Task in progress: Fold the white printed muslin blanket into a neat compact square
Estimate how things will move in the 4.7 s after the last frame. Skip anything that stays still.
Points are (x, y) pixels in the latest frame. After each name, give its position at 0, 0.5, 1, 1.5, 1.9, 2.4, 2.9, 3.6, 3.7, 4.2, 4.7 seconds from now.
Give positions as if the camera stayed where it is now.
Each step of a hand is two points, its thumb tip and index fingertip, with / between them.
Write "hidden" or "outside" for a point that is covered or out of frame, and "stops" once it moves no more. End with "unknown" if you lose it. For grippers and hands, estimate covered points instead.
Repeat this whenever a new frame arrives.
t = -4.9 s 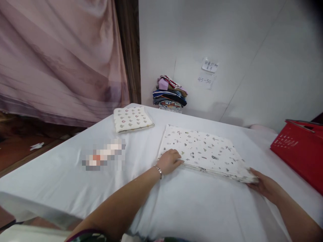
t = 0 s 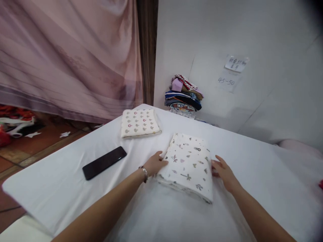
white printed muslin blanket: (188, 165) (190, 163) (232, 183) (236, 182) (230, 181) (230, 182) (241, 179) (209, 159) (210, 163) (205, 164) (206, 164)
left hand: (167, 161)/(162, 152) (174, 169)/(168, 160) (190, 159)/(189, 161) (207, 158)/(197, 158) (201, 159)/(191, 157) (206, 158)/(199, 160) (206, 146)/(205, 150) (184, 158)/(182, 161) (184, 160)/(180, 163) (197, 147)/(191, 138) (195, 148)/(189, 140)
right hand: (211, 159)/(214, 156) (211, 178)/(215, 165) (276, 184)/(278, 180) (266, 190)/(267, 188) (256, 200)/(267, 192) (258, 200)/(270, 197) (271, 192)/(282, 185) (232, 170)/(239, 163) (234, 174)/(240, 164) (213, 154)/(217, 145) (219, 155)/(219, 150)

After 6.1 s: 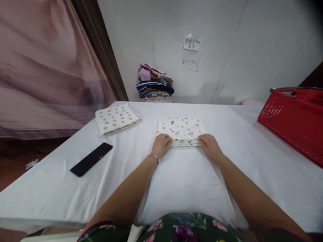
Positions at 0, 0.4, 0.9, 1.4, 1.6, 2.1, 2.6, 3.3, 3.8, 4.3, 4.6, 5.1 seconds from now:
left hand: (171, 141)/(173, 140) (172, 139)/(172, 140) (172, 144)/(172, 141) (171, 142)/(171, 142) (172, 143)/(172, 140) (172, 142)/(172, 139) (186, 143)/(186, 137) (202, 137)/(201, 135) (203, 140)/(201, 138) stops
right hand: (201, 140)/(198, 140) (200, 140)/(197, 140) (199, 143)/(195, 139) (203, 140)/(199, 137) (214, 134)/(212, 132) (208, 134)/(210, 141) (206, 144)/(209, 147) (208, 140)/(210, 142) (209, 139)/(211, 142) (207, 142)/(212, 144) (207, 140)/(211, 141) (208, 136)/(207, 134)

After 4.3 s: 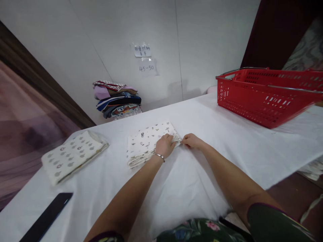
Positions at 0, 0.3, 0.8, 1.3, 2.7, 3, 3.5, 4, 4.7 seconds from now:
left hand: (175, 142)/(173, 140) (175, 142)/(173, 141) (176, 144)/(174, 142) (168, 148)/(172, 142) (132, 169)/(135, 162) (133, 171)/(136, 164) (135, 167)/(136, 163) (134, 162)/(135, 160) (138, 159)/(140, 160)
right hand: (180, 143)/(184, 143) (179, 141)/(182, 141) (177, 138)/(178, 135) (177, 139)/(179, 133) (179, 139)/(180, 133) (179, 140)/(180, 135) (180, 139)/(180, 134) (170, 144)/(168, 142) (160, 149)/(160, 152)

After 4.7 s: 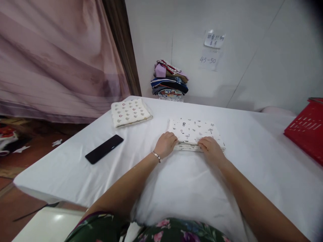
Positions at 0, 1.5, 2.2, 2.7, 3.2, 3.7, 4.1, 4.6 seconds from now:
left hand: (178, 141)/(177, 143) (169, 141)/(170, 144) (167, 146)/(167, 145) (167, 148)/(167, 147) (167, 147)/(168, 145) (166, 146)/(171, 143) (167, 146)/(171, 146) (171, 145)/(171, 146)
right hand: (200, 144)/(197, 146) (181, 143)/(178, 142) (175, 144)/(171, 145) (175, 145)/(172, 146) (175, 145)/(172, 146) (173, 147)/(171, 146) (202, 149)/(195, 146) (227, 146)/(224, 148)

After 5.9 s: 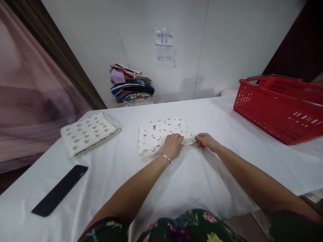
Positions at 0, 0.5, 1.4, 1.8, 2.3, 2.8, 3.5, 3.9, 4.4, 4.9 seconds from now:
left hand: (182, 145)/(183, 140) (185, 143)/(188, 137) (183, 139)/(185, 131) (184, 140)/(186, 134) (185, 139)/(186, 133) (183, 137)/(185, 129) (187, 138)/(185, 135) (188, 138)/(186, 135) (188, 140)/(187, 136) (188, 137)/(185, 137)
right hand: (194, 137)/(195, 140) (193, 141)/(193, 142) (190, 142)/(193, 146) (192, 138)/(194, 142) (193, 137)/(193, 140) (193, 140)/(195, 142) (193, 138)/(196, 139) (193, 138)/(194, 135) stops

